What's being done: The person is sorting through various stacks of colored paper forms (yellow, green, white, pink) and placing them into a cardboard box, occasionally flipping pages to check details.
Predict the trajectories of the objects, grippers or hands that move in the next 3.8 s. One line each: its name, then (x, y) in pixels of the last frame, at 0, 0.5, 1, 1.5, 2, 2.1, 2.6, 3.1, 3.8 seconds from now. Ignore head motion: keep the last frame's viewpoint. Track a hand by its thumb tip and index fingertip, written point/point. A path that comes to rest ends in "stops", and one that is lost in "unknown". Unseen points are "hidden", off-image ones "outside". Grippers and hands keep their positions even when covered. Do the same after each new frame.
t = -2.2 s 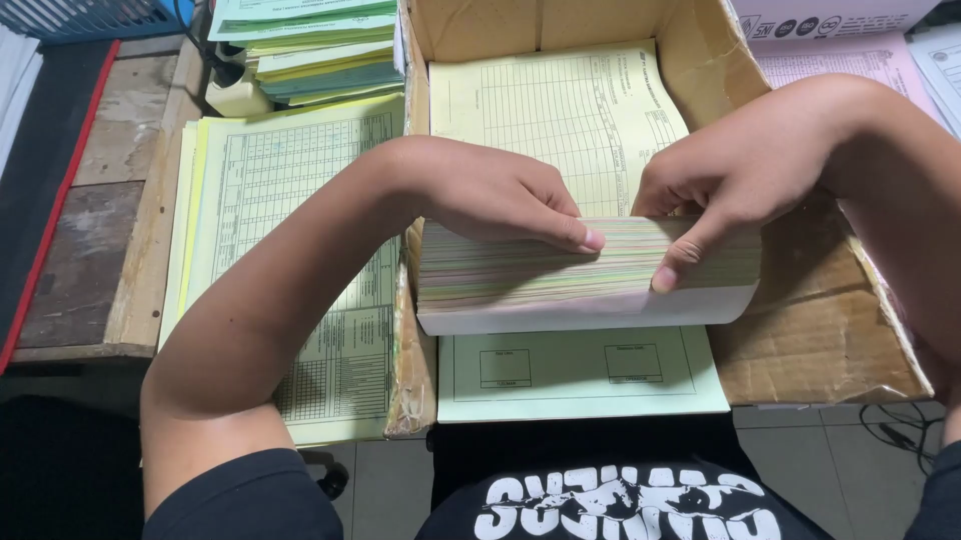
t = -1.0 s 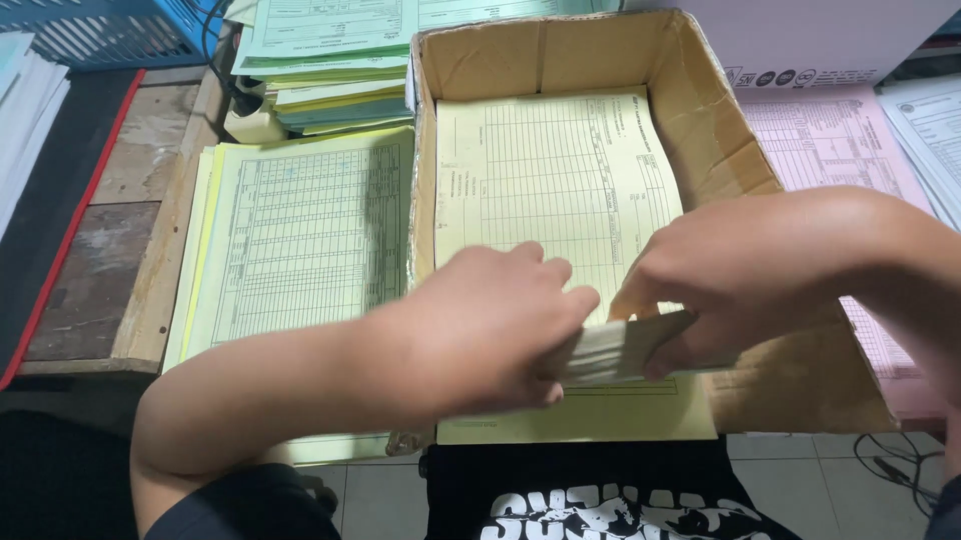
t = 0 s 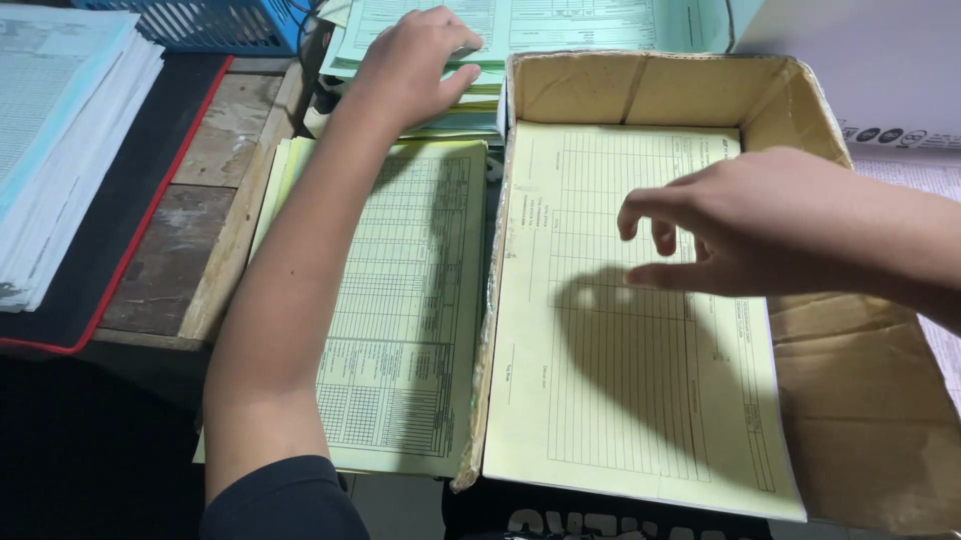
green two-panel form: (508, 21) (534, 23) outside (559, 69) (647, 145) (676, 162) (705, 226) (636, 280) (610, 283)
left hand: (472, 70)/(475, 44) (464, 36)/(468, 39) (455, 12)/(473, 3) (511, 121)/(516, 104) (452, 162)/(452, 154) (475, 148)/(481, 147) (623, 325)/(612, 384) (461, 379)/(494, 394) (547, 471)/(583, 407)
right hand: (635, 287)/(635, 240) (649, 255)/(656, 214) (766, 161)/(782, 60) (789, 145)/(731, 80) (779, 270)/(779, 287) (781, 279)/(814, 348) (683, 378)/(770, 407) (771, 454)/(704, 397) (669, 491)/(627, 409)

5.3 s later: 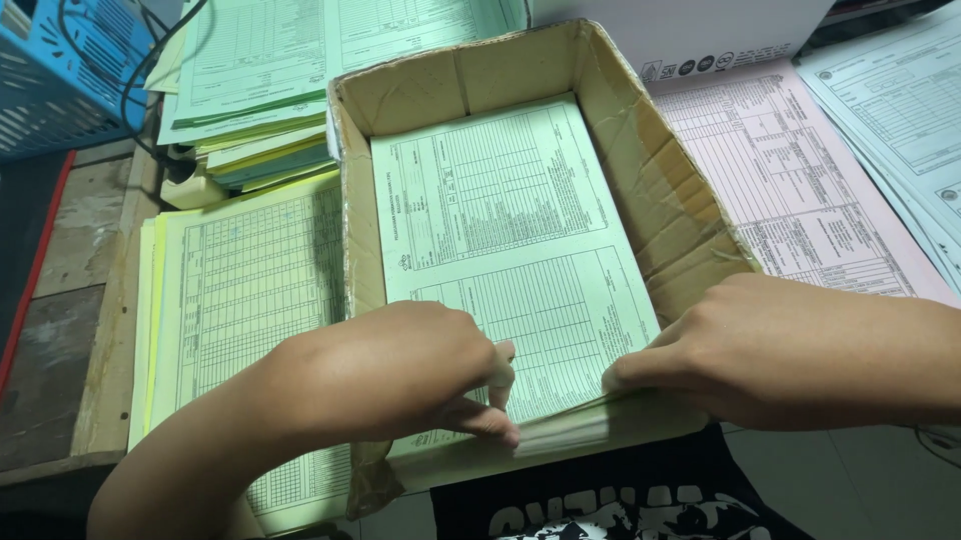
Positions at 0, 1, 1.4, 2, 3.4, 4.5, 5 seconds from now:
green two-panel form: (503, 252) (771, 124) stops
white printed form: (901, 112) (901, 112) (901, 112) outside outside (526, 307) (507, 287)
left hand: (509, 446)/(478, 424) (926, 421)/(951, 261) (945, 296)/(857, 265) (851, 292)/(835, 250) outside (492, 450)/(496, 428) (456, 506)/(424, 432)
right hand: (667, 380)/(614, 390) outside outside outside outside (665, 416)/(606, 403) (647, 498)/(600, 373)

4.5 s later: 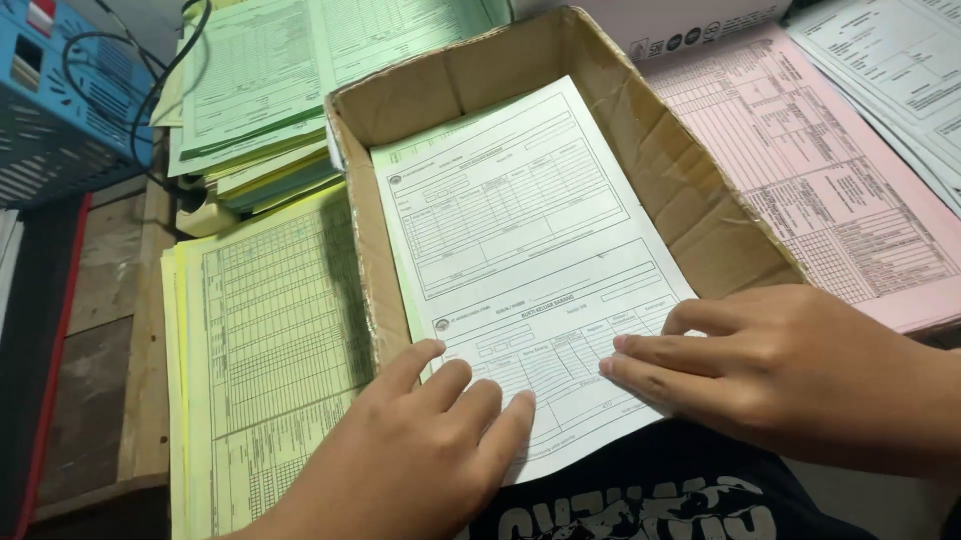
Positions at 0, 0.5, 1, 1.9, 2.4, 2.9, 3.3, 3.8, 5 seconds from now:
white printed form: (526, 278) (510, 264) (543, 254) (625, 231) (625, 231) (625, 231) (625, 231) (625, 231) hidden
pink printed form: (796, 172) (796, 172) (796, 172) (858, 164) (890, 152) (897, 195) (754, 177) (581, 228) (479, 279)
left hand: (510, 425)/(512, 403) (483, 488)/(445, 418) (504, 482)/(489, 381) (932, 345)/(900, 310) (895, 324)/(938, 247) (896, 274)/(918, 220) (755, 239)/(767, 218) (448, 332)/(451, 329) (441, 461)/(438, 354)
right hand: (676, 375)/(616, 367) (668, 458)/(608, 339) (850, 328)/(809, 226) (832, 362)/(794, 268) (884, 299)/(867, 271) outside (927, 292)/(909, 260) (784, 325)/(729, 290) (661, 388)/(578, 302)

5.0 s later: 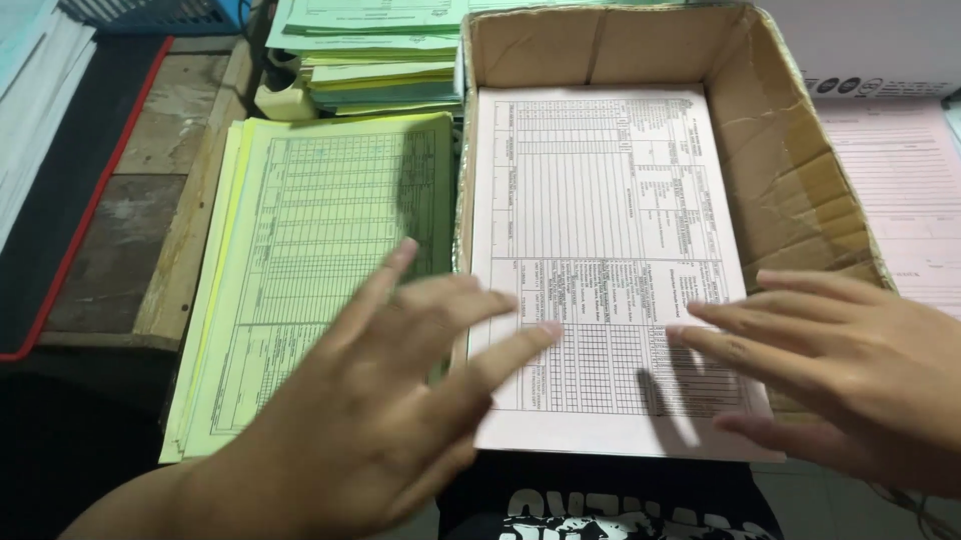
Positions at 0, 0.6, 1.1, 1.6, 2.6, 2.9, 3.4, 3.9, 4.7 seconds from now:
yellow printed form: (333, 270) (297, 289) (275, 294) (398, 253) (509, 277) (531, 273) (524, 293) stops
green two-panel form: (413, 12) (413, 12) (413, 12) (413, 12) (413, 12) (413, 12) (413, 12) outside outside
left hand: (497, 439)/(544, 334) (416, 420)/(383, 315) (338, 366)/(352, 306) (340, 446)/(389, 335) (524, 398)/(512, 407) (505, 390)/(515, 398) (582, 439)/(580, 332) (394, 66)/(380, 19) (371, 5)/(362, 3)
right hand: (719, 435)/(665, 320) (565, 356)/(450, 311) (536, 340)/(461, 307) (513, 303)/(475, 202) (669, 486)/(630, 336) (660, 462)/(606, 362) (686, 492)/(657, 302) (728, 365)/(707, 274) (759, 369)/(726, 289)

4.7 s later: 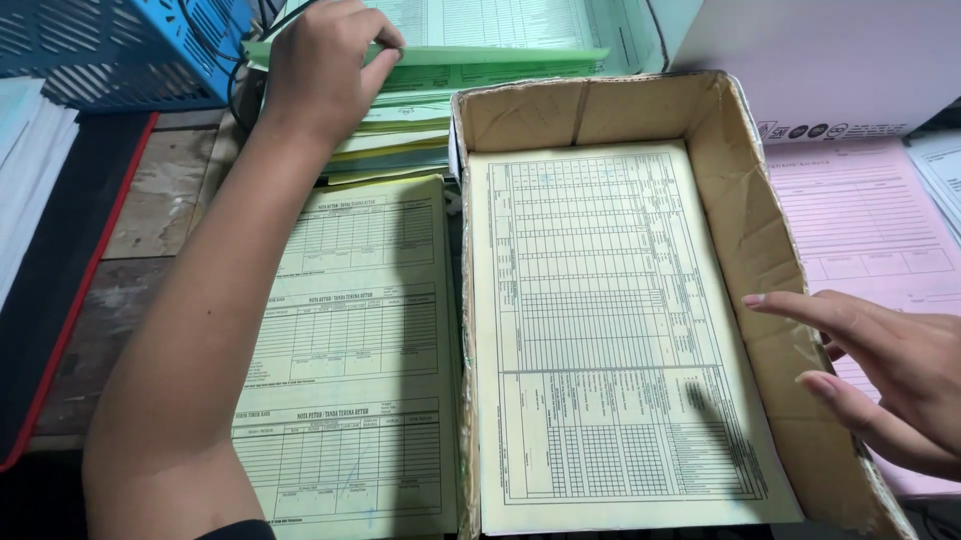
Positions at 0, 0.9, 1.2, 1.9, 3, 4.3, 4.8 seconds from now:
green two-panel form: (443, 45) outside (534, 85) (690, 300) (597, 272) stops
open cardboard box: (653, 300) (653, 300) (653, 300) (653, 300) (653, 300) (654, 251) (657, 254)
left hand: (395, 53)/(388, 51) outside (512, 139)/(503, 128) (554, 304)/(609, 288) (598, 464)/(616, 368) outside/(572, 499) (566, 522)/(535, 511)
right hand: (808, 374)/(764, 298) (781, 328)/(782, 211) (788, 269)/outside (783, 455)/(772, 409) (769, 368)/(770, 255) (745, 178)/(735, 154) (749, 177)/(741, 153)

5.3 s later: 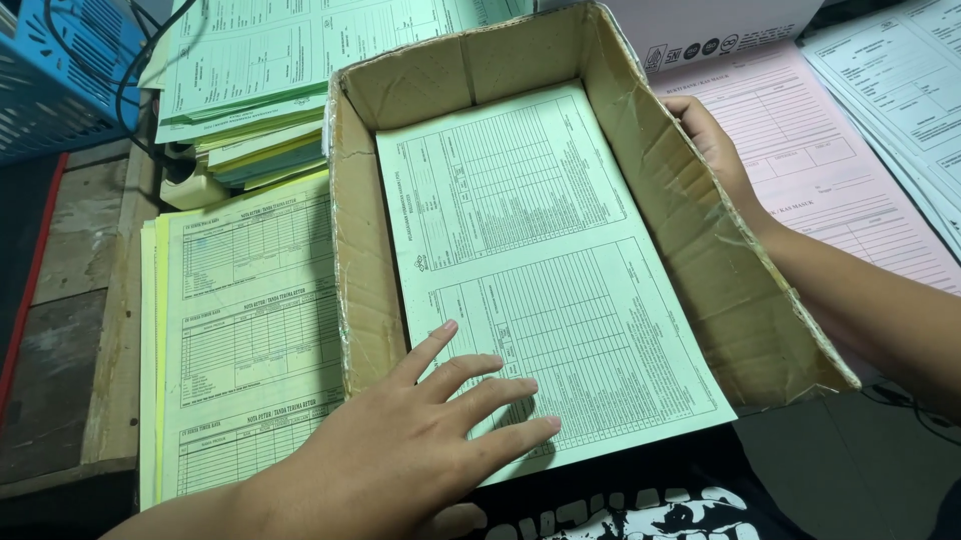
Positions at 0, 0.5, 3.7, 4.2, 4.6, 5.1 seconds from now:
open cardboard box: (574, 228) (578, 228) (561, 199) (561, 212) (557, 233) (557, 233)
left hand: (477, 519)/(550, 426) outside/(502, 484) (383, 143)/(391, 188) (384, 149)/(399, 194) (432, 163)/(421, 183) (571, 425)/(539, 402)

